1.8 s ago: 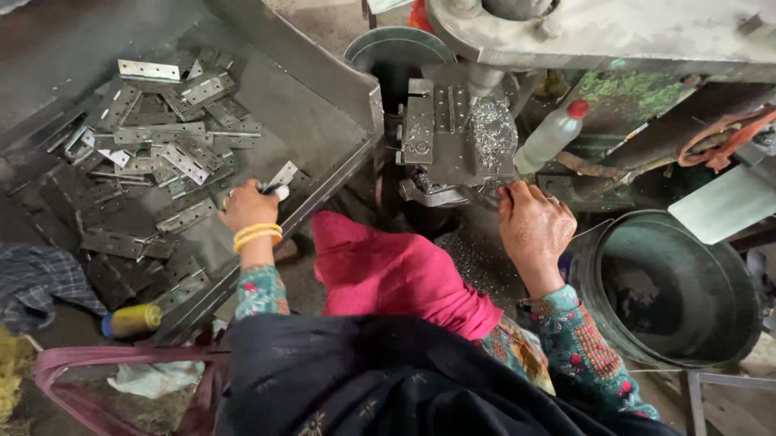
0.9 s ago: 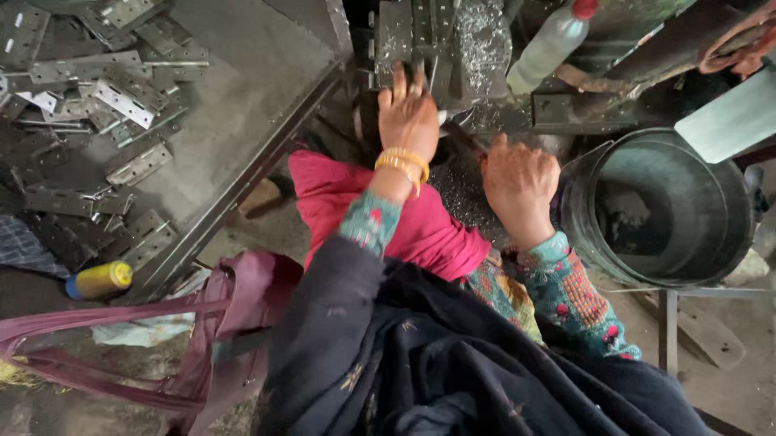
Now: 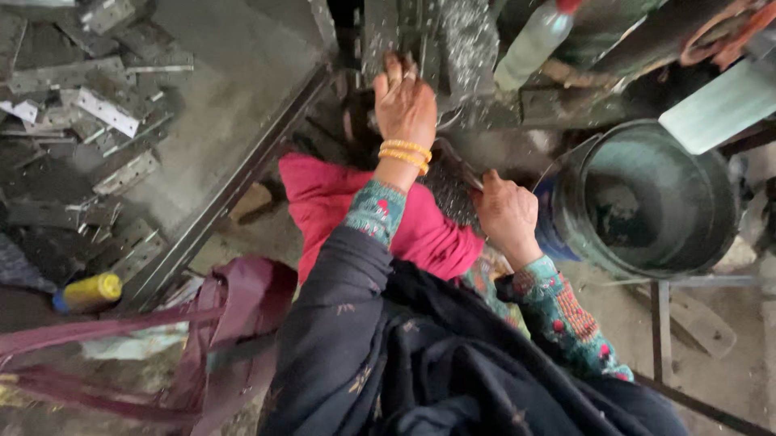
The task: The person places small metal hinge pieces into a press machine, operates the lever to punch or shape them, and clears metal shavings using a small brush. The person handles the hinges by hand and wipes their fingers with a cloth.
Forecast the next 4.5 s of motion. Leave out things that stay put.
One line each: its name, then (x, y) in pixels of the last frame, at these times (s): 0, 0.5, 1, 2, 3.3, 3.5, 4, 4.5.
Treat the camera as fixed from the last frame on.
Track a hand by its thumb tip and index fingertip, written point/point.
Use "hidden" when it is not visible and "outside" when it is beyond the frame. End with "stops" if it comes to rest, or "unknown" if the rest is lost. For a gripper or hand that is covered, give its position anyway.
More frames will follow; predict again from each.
bent metal lever handle: (466, 173) (463, 170) (466, 171) (462, 167) (464, 177) (464, 170) (469, 157) (461, 139)
steel hinge with holes: (412, 48) (412, 53) (413, 49) (406, 45) (405, 27) (403, 20) (413, 87) (409, 38)
left hand: (421, 92)/(412, 75) (423, 92)/(411, 78) (418, 86)/(411, 65) (418, 88)/(404, 64) (414, 69)/(409, 54) (411, 53)/(404, 35) (417, 125)/(411, 98) (432, 61)/(429, 48)
right hand: (474, 185)/(492, 181) (474, 187)/(488, 173) (475, 190)/(491, 177) (467, 182)/(487, 176) (468, 193)/(488, 188) (479, 182)/(494, 161) (476, 174)/(495, 169) (467, 156)/(490, 142)

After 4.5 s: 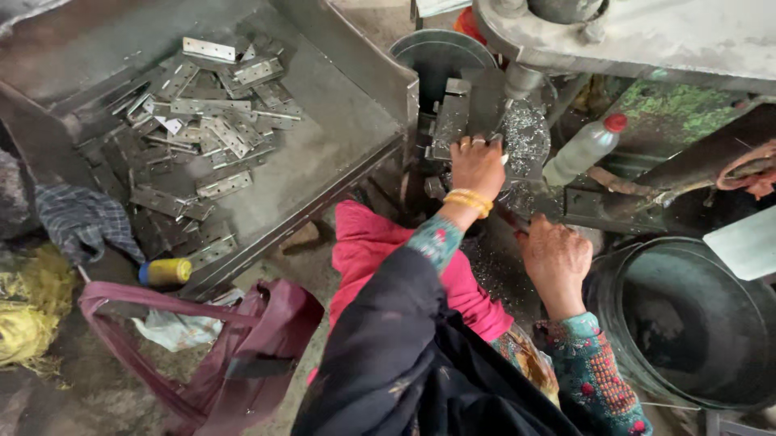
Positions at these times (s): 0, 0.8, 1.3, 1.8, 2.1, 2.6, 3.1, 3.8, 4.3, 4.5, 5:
bent metal lever handle: (514, 219) (509, 250) (511, 248) (513, 244) (509, 247) (510, 252) (523, 226) (519, 221) (520, 225) stops
steel hinge with holes: (483, 136) (479, 134) (485, 125) (482, 126) (482, 121) (477, 118) hidden hidden hidden hidden hidden
left hand: (499, 155)/(498, 146) (478, 165)/(477, 149) (483, 164)/(481, 147) (479, 158)/(477, 146) (479, 154)/(476, 141) (482, 143)/(480, 125) (265, 166)/(245, 158) (345, 179)/(322, 153) (338, 176)/(322, 156) (336, 180)/(327, 156) (335, 169)/(321, 157)
right hand: (518, 234)/(540, 226) (519, 275)/(532, 270) (517, 273)/(531, 267) (518, 259)/(537, 255) (509, 267)/(528, 267) (510, 275)/(527, 273) (547, 219)/(555, 222) (544, 222)/(550, 220) (545, 221)/(550, 224) stops

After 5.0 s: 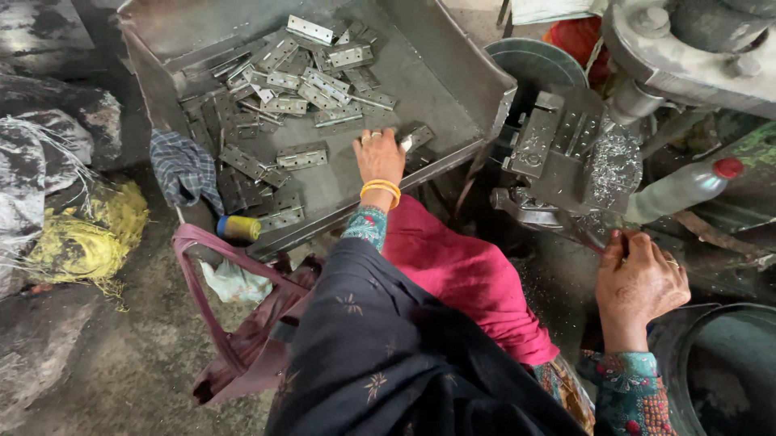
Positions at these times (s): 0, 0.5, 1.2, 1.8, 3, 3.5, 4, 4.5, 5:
bent metal lever handle: (592, 240) (591, 241) (590, 240) (603, 237) (581, 250) (582, 235) (582, 236) (575, 255) (575, 260)
steel hinge with holes: (415, 138) (415, 139) (414, 128) (511, 147) (555, 152) (557, 148) (557, 144) stops
left hand: (406, 147)/(394, 132) (410, 149)/(393, 126) (399, 148)/(390, 127) (492, 170)/(506, 154) (555, 180)/(550, 160) (557, 180)/(553, 158) (556, 182)/(548, 164) (562, 177)/(553, 151) (565, 171)/(558, 144)
right hand: (621, 245)/(626, 246) (621, 245)/(624, 247) (617, 245)/(620, 250) (620, 240)/(629, 250) (583, 267)/(604, 274) (585, 249)/(609, 254) (586, 247)/(608, 248) (576, 272)/(601, 270) (578, 276)/(603, 263)

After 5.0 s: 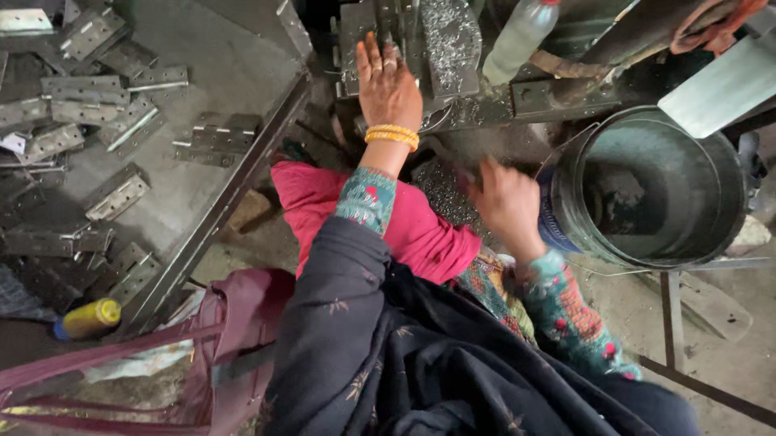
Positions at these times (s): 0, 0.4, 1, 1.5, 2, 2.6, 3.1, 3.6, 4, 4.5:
bent metal lever handle: (458, 170) (460, 166) (454, 183) (464, 175) (479, 128) (465, 127) (464, 125) (467, 127) (458, 121) (454, 124)
steel hinge with holes: (392, 39) (391, 31) (391, 37) (402, 59) (413, 80) (396, 70) (399, 77) (402, 56) (405, 38) (404, 58)
left hand: (413, 74)/(392, 45) (404, 65)/(392, 45) (401, 69)/(393, 47) (399, 47)/(386, 34) (418, 134)/(401, 116) (411, 123)/(393, 91) (408, 138)/(393, 108) (431, 123)/(425, 99) (421, 67)/(414, 60) (410, 82)/(404, 69)
right hand: (467, 186)/(484, 161) (466, 182)/(488, 173) (462, 207)/(479, 197) (477, 203)/(483, 191) (482, 139)/(495, 128) (473, 137)/(483, 123) (470, 138)/(481, 127) (479, 134)/(485, 131) (465, 116)/(477, 126) (468, 128)/(486, 125)

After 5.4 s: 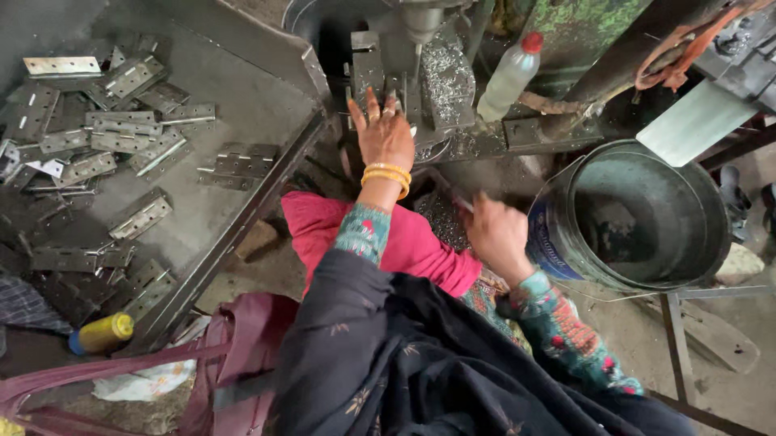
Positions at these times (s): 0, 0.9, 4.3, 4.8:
bent metal lever handle: (452, 194) (448, 192) (465, 177) (465, 174)
left hand: (401, 127)/(396, 111) (394, 110)/(391, 92) unknown
right hand: (464, 213)/(478, 199) (459, 208)/(475, 202) (443, 174)/(453, 170) (442, 170)/(454, 172)

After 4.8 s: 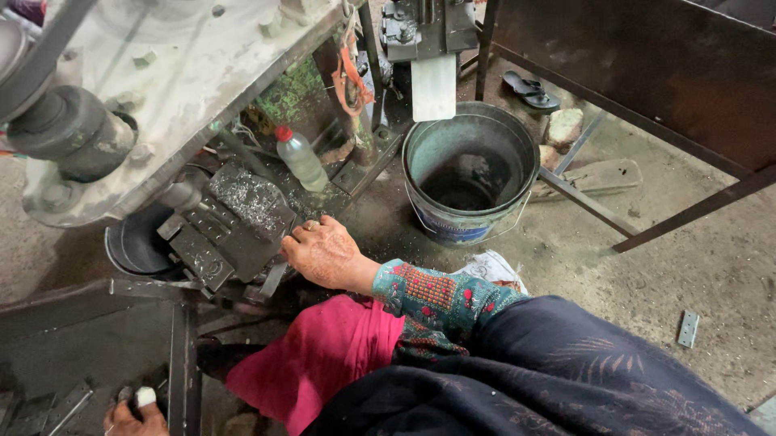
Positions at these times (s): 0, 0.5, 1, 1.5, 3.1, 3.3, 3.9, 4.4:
left hand: (146, 373)/(123, 379) (141, 377)/(119, 384) (137, 376)/(109, 384) (125, 384)/(112, 387) (142, 387)/(127, 393) (138, 395)/(123, 402) (132, 409)/(111, 411) (154, 256)/(201, 188)
right hand: (285, 257)/(296, 250) (287, 262)/(295, 255) (406, 147)/(370, 106) (474, 99)/(454, 25) (291, 268)/(293, 261) (289, 269)/(293, 262) (291, 260)/(294, 254) (313, 245)/(291, 206)

